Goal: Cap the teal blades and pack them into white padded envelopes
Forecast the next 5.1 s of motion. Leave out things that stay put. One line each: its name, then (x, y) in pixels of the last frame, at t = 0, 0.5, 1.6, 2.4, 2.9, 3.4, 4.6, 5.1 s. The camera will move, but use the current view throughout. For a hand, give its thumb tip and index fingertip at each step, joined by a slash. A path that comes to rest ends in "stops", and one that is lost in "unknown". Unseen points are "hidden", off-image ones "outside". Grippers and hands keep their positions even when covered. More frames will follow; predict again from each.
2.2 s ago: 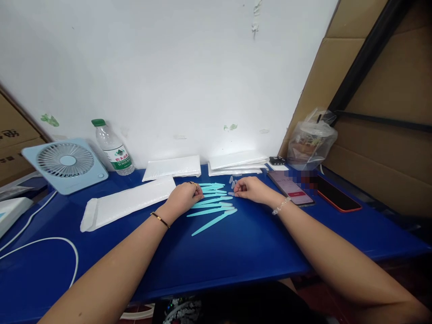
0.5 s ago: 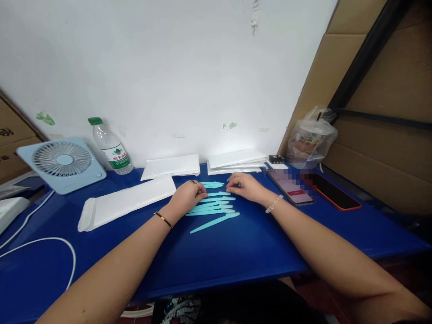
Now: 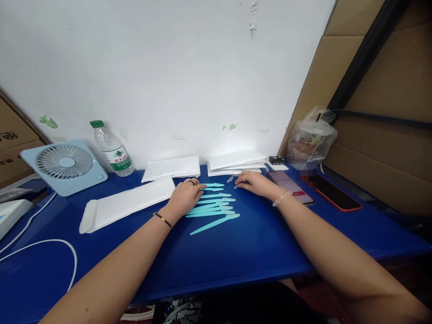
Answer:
bunch of teal blades: (213, 205) (213, 205) (213, 205) (213, 205) (217, 206) (215, 205) (225, 256) (225, 253)
left hand: (203, 191)/(206, 188) (204, 192)/(207, 190) (214, 199)/(216, 191) (216, 203)/(215, 194) (214, 201)/(207, 185) (219, 207)/(208, 188) (218, 230)/(215, 225) (219, 221)/(217, 213)
right hand: (239, 185)/(234, 187) (236, 194)/(235, 191) (231, 187)/(229, 189) (227, 192)/(226, 192) (239, 184)/(230, 181) (233, 194)/(221, 187) (231, 227)/(229, 225) (231, 220)/(223, 211)

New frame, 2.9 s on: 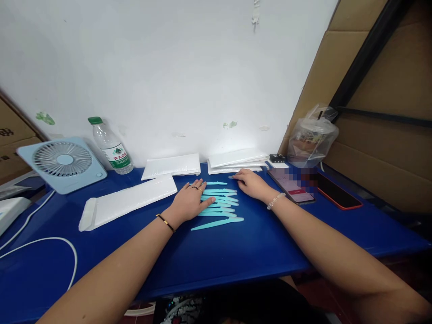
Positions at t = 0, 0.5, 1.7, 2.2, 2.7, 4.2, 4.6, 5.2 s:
white padded envelope: (128, 201) (128, 201) (128, 201) (128, 201) (128, 201) (169, 175) (188, 190) (213, 181)
bunch of teal blades: (219, 203) (218, 203) (225, 240) (225, 235) (227, 254) (266, 220) (269, 180) hidden
left hand: (215, 199)/(208, 183) (220, 205)/(209, 186) (219, 228)/(216, 223) (220, 219)/(218, 211) (237, 202)/(233, 212) (145, 157)/(155, 155) (204, 202)/(173, 152) (218, 194)/(217, 164)
right hand: (240, 182)/(231, 179) (234, 192)/(222, 185) (232, 225)/(230, 223) (232, 218)/(224, 209) (209, 198)/(201, 199) (219, 206)/(222, 183) (232, 181)/(243, 185) (297, 125)/(275, 137)

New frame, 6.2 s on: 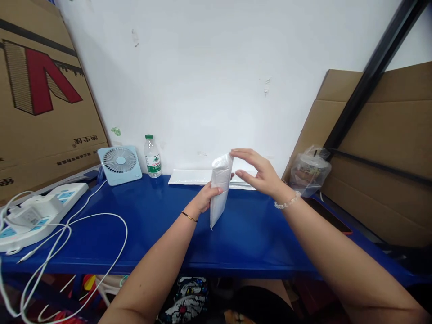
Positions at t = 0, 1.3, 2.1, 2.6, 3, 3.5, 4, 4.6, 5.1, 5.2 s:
white padded envelope: (219, 189) (198, 173) stops
white padded envelope: (242, 176) (242, 176) (242, 176) (242, 174) (228, 195) (226, 195) (219, 183) (197, 157) (167, 202) (170, 201)
bunch of teal blades: hidden hidden hidden hidden hidden hidden (252, 203) (239, 205) (247, 206) (247, 206)
left hand: (223, 189)/(229, 179) (185, 176)/(191, 176) (226, 193)/(224, 192) (227, 193)/(225, 192) (225, 187)/(219, 180) (216, 179)/(203, 172) (212, 162)/(199, 155) (199, 131)/(192, 129) (205, 212)/(203, 187) (215, 199)/(210, 187)
right hand: (237, 173)/(231, 156) (244, 179)/(241, 177) (251, 177)/(250, 178) (254, 175)/(253, 176) (243, 207)/(236, 205) (252, 196)/(247, 187) (239, 220)/(237, 194) (237, 216)/(232, 201) (251, 198)/(247, 197) (251, 200)/(248, 198)

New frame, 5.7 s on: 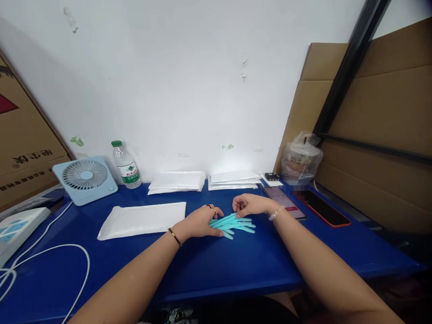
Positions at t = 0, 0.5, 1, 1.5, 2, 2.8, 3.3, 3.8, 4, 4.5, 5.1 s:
teal blade: hidden (224, 213) (220, 205) (211, 202) (215, 201) hidden hidden hidden hidden hidden hidden
teal blade: hidden hidden hidden hidden hidden (222, 214) (209, 203) hidden hidden hidden hidden
teal blade: hidden hidden hidden hidden hidden hidden hidden (222, 216) (222, 211) (211, 203) hidden
left hand: (225, 237)/(224, 218) (220, 215)/(218, 218) (217, 207)/(214, 210) (205, 203)/(205, 201) (218, 213)/(217, 214) (214, 206)/(214, 205) (207, 205)/(207, 202) (214, 206)/(215, 205) (214, 207)/(213, 211) (209, 204)/(207, 205) (214, 208)/(215, 204)
right hand: (237, 220)/(234, 213) (233, 213)/(233, 214) (227, 206)/(228, 206) (231, 203)/(232, 201) (231, 212)/(233, 212) (234, 216)/(237, 215) (236, 206)/(238, 205) (237, 217)/(240, 216) (234, 209)/(236, 208) (235, 206)/(236, 205) (243, 222)/(241, 221)

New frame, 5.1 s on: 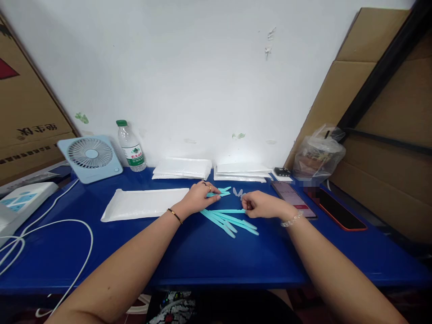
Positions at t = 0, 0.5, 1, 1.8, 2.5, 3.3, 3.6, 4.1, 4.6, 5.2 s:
teal blade: (231, 212) (217, 191) hidden hidden hidden hidden hidden hidden hidden hidden
teal blade: hidden hidden (230, 206) (216, 191) hidden hidden hidden hidden hidden hidden
teal blade: hidden hidden hidden (228, 216) (220, 193) hidden hidden hidden hidden hidden
teal blade: hidden hidden hidden hidden hidden (224, 215) (225, 204) (220, 196) hidden hidden
teal blade: hidden hidden hidden hidden hidden hidden (216, 220) (216, 220) (217, 219) (221, 189)
left hand: (219, 198)/(221, 194) (211, 192)/(212, 190) (222, 199)/(223, 196) (213, 193)/(214, 186) (213, 196)/(212, 198) (217, 216)/(214, 215) (218, 207)/(212, 207) (214, 200)/(210, 202) (221, 218)/(217, 213) (215, 190)/(214, 193)
right hand: (249, 215)/(247, 213) (249, 196)/(248, 196) (242, 211)/(244, 211) (248, 226)/(250, 223) (242, 195)/(243, 197) (235, 223)/(236, 219) (236, 210)/(241, 213) (240, 196)/(242, 198) (232, 216)/(232, 214) (243, 187)/(243, 184)

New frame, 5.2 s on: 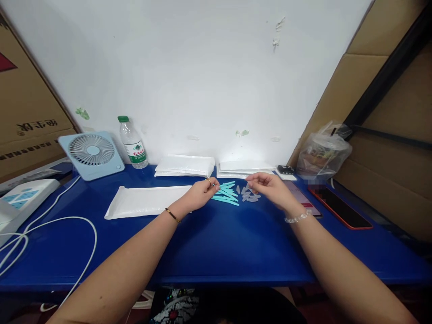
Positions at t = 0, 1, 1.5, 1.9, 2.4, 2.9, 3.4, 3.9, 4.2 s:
teal blade: hidden hidden hidden (225, 196) (227, 192) (231, 194) (229, 194) (231, 205) (224, 208)
left hand: (220, 187)/(218, 191) (226, 205)/(223, 205) (218, 201)/(219, 199) (218, 198)/(216, 200) (219, 194)/(216, 195) (224, 198)/(220, 200) (222, 197)/(218, 199) (225, 206)/(221, 206) (216, 197)/(216, 196)
right hand: (249, 185)/(247, 181) (243, 188)/(244, 191) (253, 199)/(253, 201) (247, 193)/(245, 190) (246, 190)/(242, 186) (243, 196)/(240, 191) (245, 193)/(243, 189) (245, 199)/(242, 196) (249, 198)/(247, 199)

